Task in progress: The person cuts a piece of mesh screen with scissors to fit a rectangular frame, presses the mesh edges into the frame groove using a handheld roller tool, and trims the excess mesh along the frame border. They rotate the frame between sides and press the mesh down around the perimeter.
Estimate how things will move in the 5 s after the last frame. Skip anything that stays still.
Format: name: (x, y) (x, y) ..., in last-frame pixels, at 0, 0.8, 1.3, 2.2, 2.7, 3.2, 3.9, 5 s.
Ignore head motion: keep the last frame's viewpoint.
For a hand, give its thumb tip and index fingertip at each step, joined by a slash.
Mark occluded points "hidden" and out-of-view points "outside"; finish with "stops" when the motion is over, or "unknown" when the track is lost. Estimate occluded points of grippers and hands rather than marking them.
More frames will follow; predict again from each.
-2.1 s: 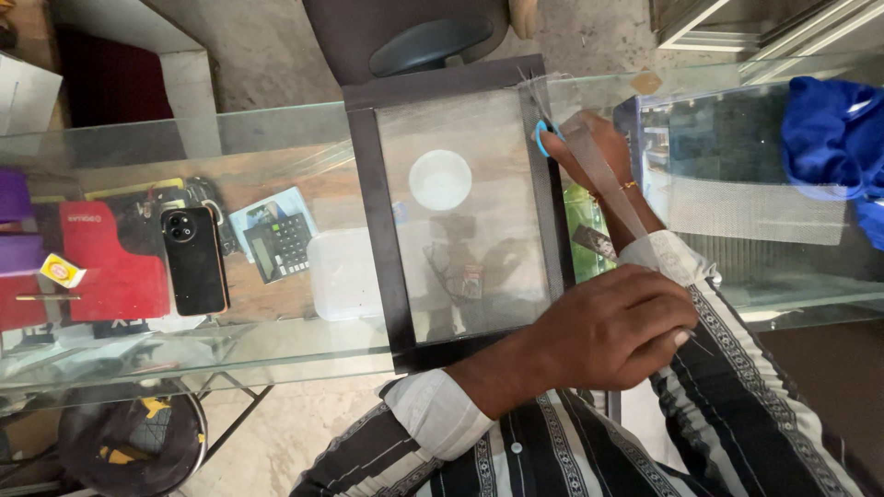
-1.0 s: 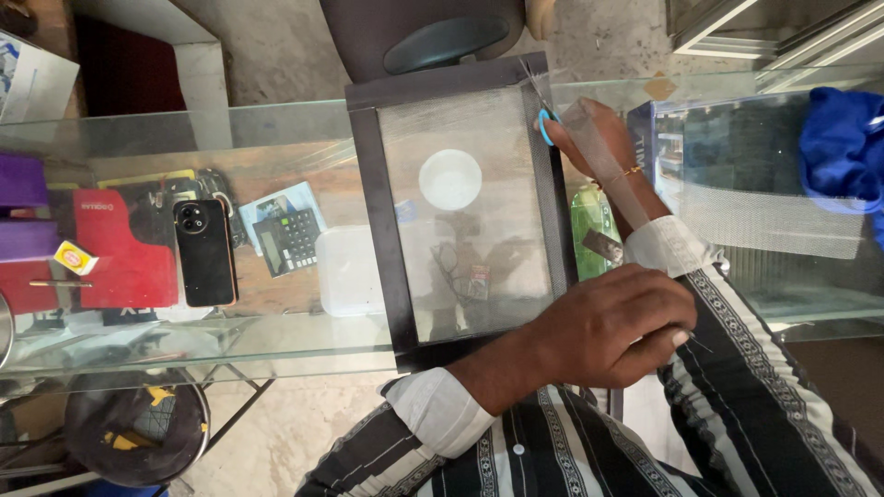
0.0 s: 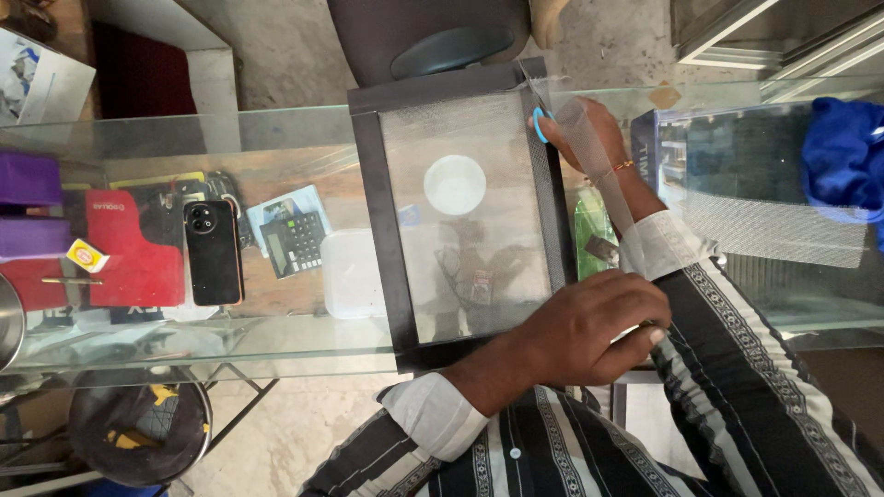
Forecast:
blue-handled scissors: (537, 109) (603, 176) (605, 173) (591, 192) (579, 190) (597, 196) hidden (608, 167)
long narrow mesh strip: (599, 168) (491, 228) (515, 189) (607, 234) (644, 180) outside (827, 140) (784, 230)
left hand: (659, 333)/(663, 322) (415, 260)/(406, 246) (440, 251)/(432, 203) (594, 190)/(613, 157) (601, 146)/(617, 116) (600, 62)/(589, 54) (654, 167)/(650, 164) (662, 188)/(665, 165)
right hand: (530, 122)/(557, 127) (592, 193)/(623, 169) (597, 193)/(624, 170) (583, 201)/(593, 191) (582, 206)/(593, 206) (588, 211)/(608, 211) (617, 224)/(626, 215) (614, 208)/(620, 194)

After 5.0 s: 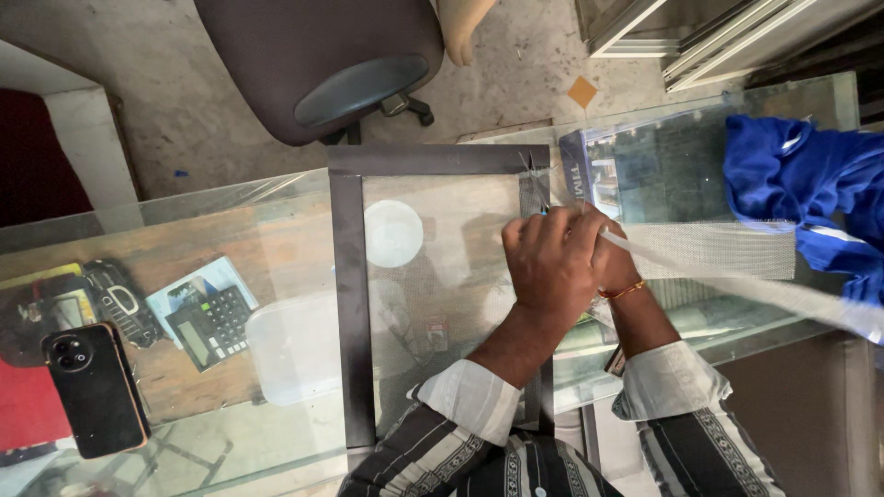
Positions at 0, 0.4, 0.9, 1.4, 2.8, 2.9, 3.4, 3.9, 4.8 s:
dark rectangular frame with mesh screen: (442, 301) (442, 301) (442, 301) (442, 301) (442, 301) (442, 301) (442, 301) (442, 301) (380, 301)
blue-handled scissors: (541, 200) (547, 198) (547, 196) (544, 194) (656, 325) (678, 354) (679, 432) (692, 444) (718, 306)
long narrow mesh strip: (725, 280) (695, 317) (696, 313) (696, 311) (834, 269) (709, 250) (685, 293) (719, 251) (707, 248)
left hand: (600, 237)/(599, 216) (604, 250)/(607, 227) (600, 246)/(600, 221) (597, 243)/(594, 226) (622, 314)/(596, 290) (597, 344)/(574, 320) (597, 423)/(581, 407) (632, 344)/(660, 289) (434, 466)/(421, 443)
right hand: (554, 243)/(558, 227) (554, 238)/(569, 210) (551, 231)/(573, 218) (549, 232)/(568, 216) (638, 332)/(655, 329) (652, 350)/(665, 348) (652, 427)/(661, 424) (654, 439)/(673, 430) (686, 312)/(693, 296)

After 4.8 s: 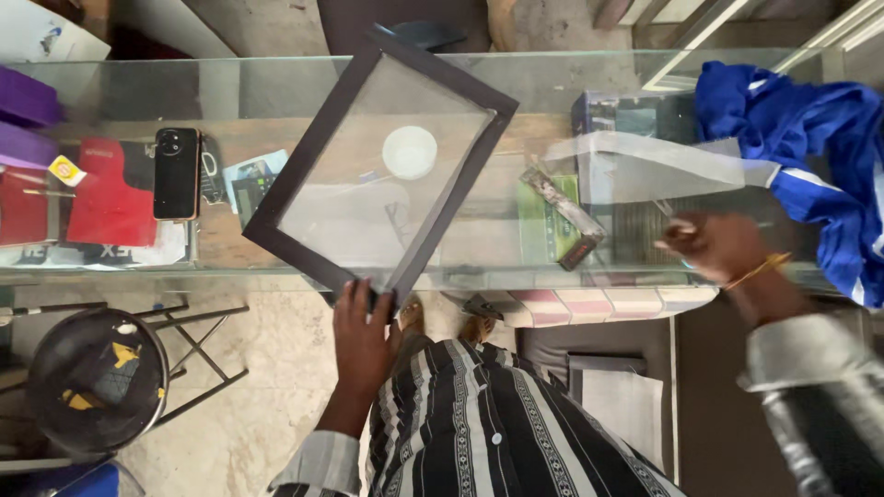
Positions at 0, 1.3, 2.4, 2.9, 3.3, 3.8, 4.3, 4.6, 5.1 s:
dark rectangular frame with mesh screen: (383, 166) (369, 176) (363, 182) (362, 181) (362, 182) (363, 181) (365, 184) (369, 188) (372, 182)
blue-handled scissors: (674, 221) (692, 245) stops
left hand: (396, 321)/(389, 290) (253, 261)/(242, 223) (463, 250)/(459, 239) (463, 238)/(459, 234) (465, 235)/(460, 235) (454, 253)/(455, 236) (448, 248)/(448, 250) (452, 254)/(454, 251) (420, 260)/(429, 252)
right hand: (656, 244)/(668, 236) (496, 266)/(509, 243) (476, 251)/(475, 237) (475, 236)/(477, 233) (470, 232)/(477, 218) (476, 243)/(474, 222) (456, 246)/(460, 237) (458, 247)/(463, 241) (461, 253)/(464, 242)

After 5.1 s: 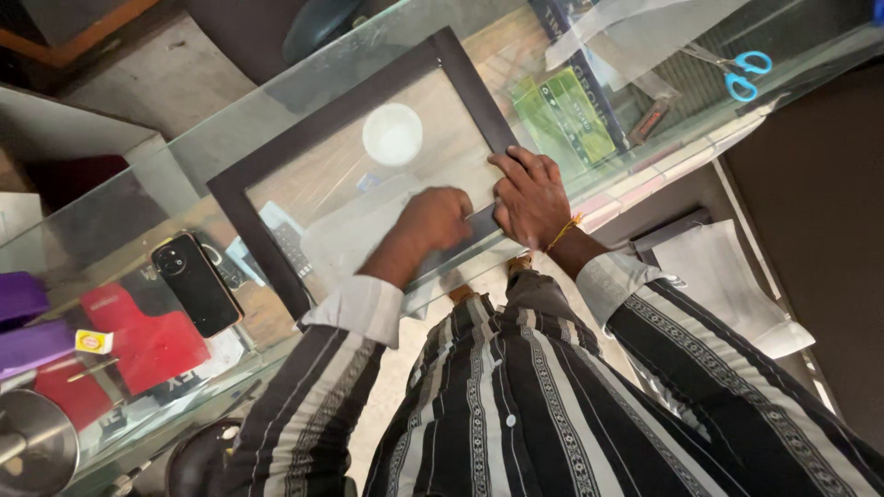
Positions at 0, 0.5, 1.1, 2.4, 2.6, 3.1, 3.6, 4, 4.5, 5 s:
dark rectangular frame with mesh screen: (376, 182) (377, 175) (388, 157) (388, 147) (388, 149) (387, 147) (388, 150) (388, 149) (386, 156) (387, 159)
left hand: (463, 231)/(466, 219) (439, 231)/(439, 226) (430, 214)/(434, 210) (395, 239)/(397, 233) (393, 237)/(403, 229) (359, 260)/(361, 250) (343, 270)/(349, 262) (341, 279)/(351, 262) (348, 268)/(349, 262) (345, 268)/(345, 260)
right hand: (503, 203)/(501, 191) (502, 197)/(501, 187) (511, 178)/(507, 163) (441, 196)/(449, 194) stops

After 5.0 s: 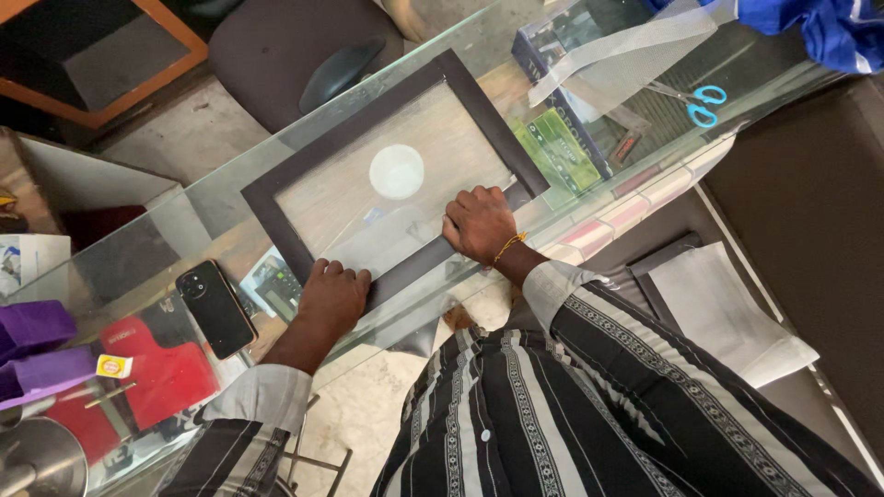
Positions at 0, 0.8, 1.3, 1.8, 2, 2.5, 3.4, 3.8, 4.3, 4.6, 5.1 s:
dark rectangular frame with mesh screen: (395, 189) (390, 186) (390, 186) (390, 186) (390, 186) (395, 184) (371, 210) (362, 216) stops
flat metal blade tool with brown handle: (623, 117) (623, 117) (589, 195) (502, 267) (505, 260) (455, 137) (464, 153) (380, 206) (369, 209) (373, 211) (392, 208)
left hand: (357, 291)/(357, 284) (465, 289)/(450, 265) (526, 287)/(504, 265) (504, 298)/(495, 287) (508, 279)/(499, 273) (442, 256)/(430, 281) (390, 289)/(359, 297) (420, 269)/(382, 287) (420, 270)/(384, 291) (428, 263)/(388, 291) (420, 272)/(385, 287)
right hand: (446, 221)/(454, 219) (645, 173)/(623, 145) (600, 208)/(575, 183) (550, 244)/(530, 227) (533, 244)/(529, 243) (465, 109)/(466, 108) (475, 170)/(470, 172) (389, 192)/(390, 191) (384, 201)/(384, 201) (389, 203)/(390, 203) (407, 194)/(408, 194)

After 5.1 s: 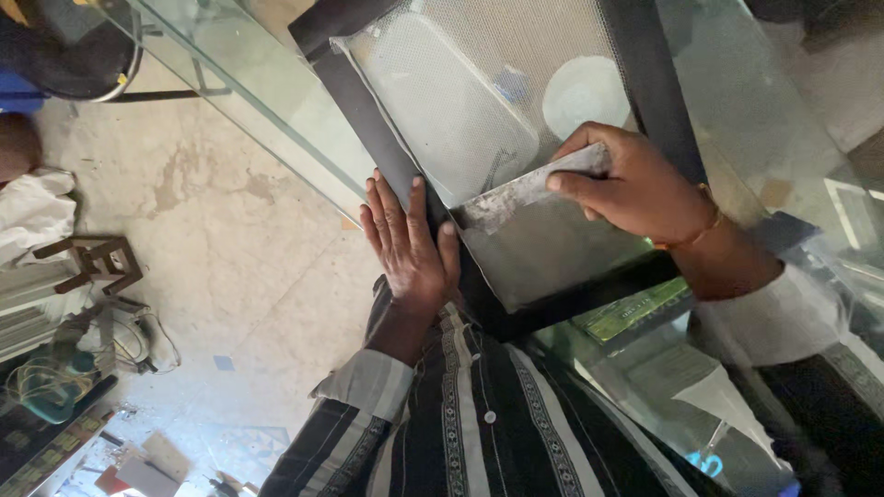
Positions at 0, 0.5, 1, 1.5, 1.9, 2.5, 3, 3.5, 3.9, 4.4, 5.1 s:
dark rectangular frame with mesh screen: (500, 117) (508, 124) (504, 126) (510, 128) (507, 131) (517, 135) (517, 132) (518, 146) (519, 140) (527, 151) (544, 156)
flat metal blade tool with brown handle: (529, 188) (508, 236) (538, 207) (550, 231) (544, 230) (554, 262) (537, 331) (562, 269) (552, 337) (526, 253) (540, 273)
left hand: (448, 223)/(413, 181) (435, 223)/(412, 176) (437, 218)/(413, 174) (436, 214)/(410, 170) (449, 232)/(417, 191) (450, 232)/(420, 190) (449, 228)/(419, 187) (472, 237)/(421, 191) (468, 236)/(422, 190) (473, 235)/(427, 190) (482, 240)/(441, 190)
right hand: (555, 187)/(556, 178) (521, 249)/(531, 225) (565, 207)/(570, 195) (565, 242)/(569, 224) (573, 226)/(575, 211) (576, 268)/(578, 250) (551, 346)/(556, 323) (589, 270)/(586, 256) (570, 354)/(576, 336) (539, 248)/(534, 220) (548, 274)/(547, 256)

